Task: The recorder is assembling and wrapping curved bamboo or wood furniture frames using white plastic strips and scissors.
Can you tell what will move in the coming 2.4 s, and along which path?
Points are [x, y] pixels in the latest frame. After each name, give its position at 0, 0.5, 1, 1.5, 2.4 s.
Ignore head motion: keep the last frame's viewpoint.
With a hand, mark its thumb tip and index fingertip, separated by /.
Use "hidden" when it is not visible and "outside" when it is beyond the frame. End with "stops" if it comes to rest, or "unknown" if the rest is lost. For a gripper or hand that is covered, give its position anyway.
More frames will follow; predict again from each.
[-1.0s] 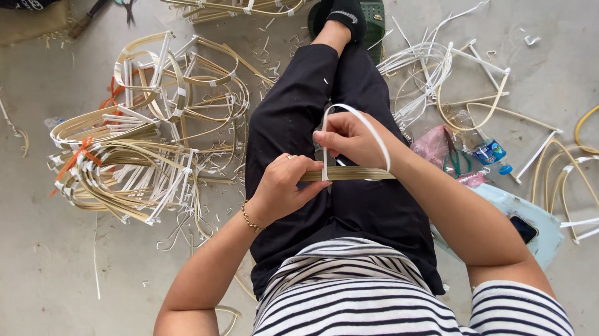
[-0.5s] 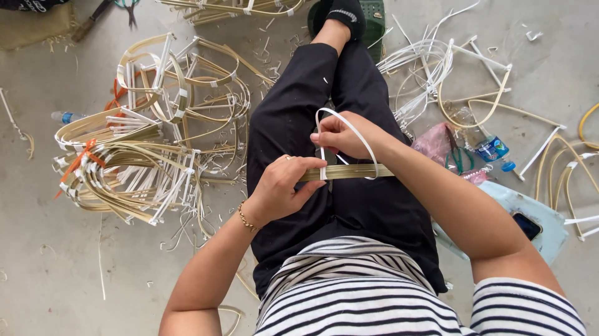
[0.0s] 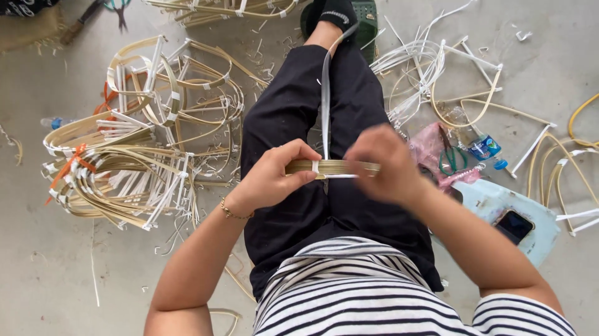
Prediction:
curved bamboo frame bundle: [333, 167] [341, 173] [351, 172] [345, 167] [341, 161]
long white plastic strip: [326, 93] [371, 179] [352, 120] [307, 207] [348, 141]
left hand: [315, 174]/[316, 160] [320, 184]/[322, 170] [323, 184]/[325, 166] [318, 175]/[319, 161] [317, 172]/[326, 149]
right hand: [351, 154]/[352, 152] [328, 148]/[334, 152] [360, 92]/[366, 99] [328, 199]/[319, 198] [319, 132]/[324, 142]

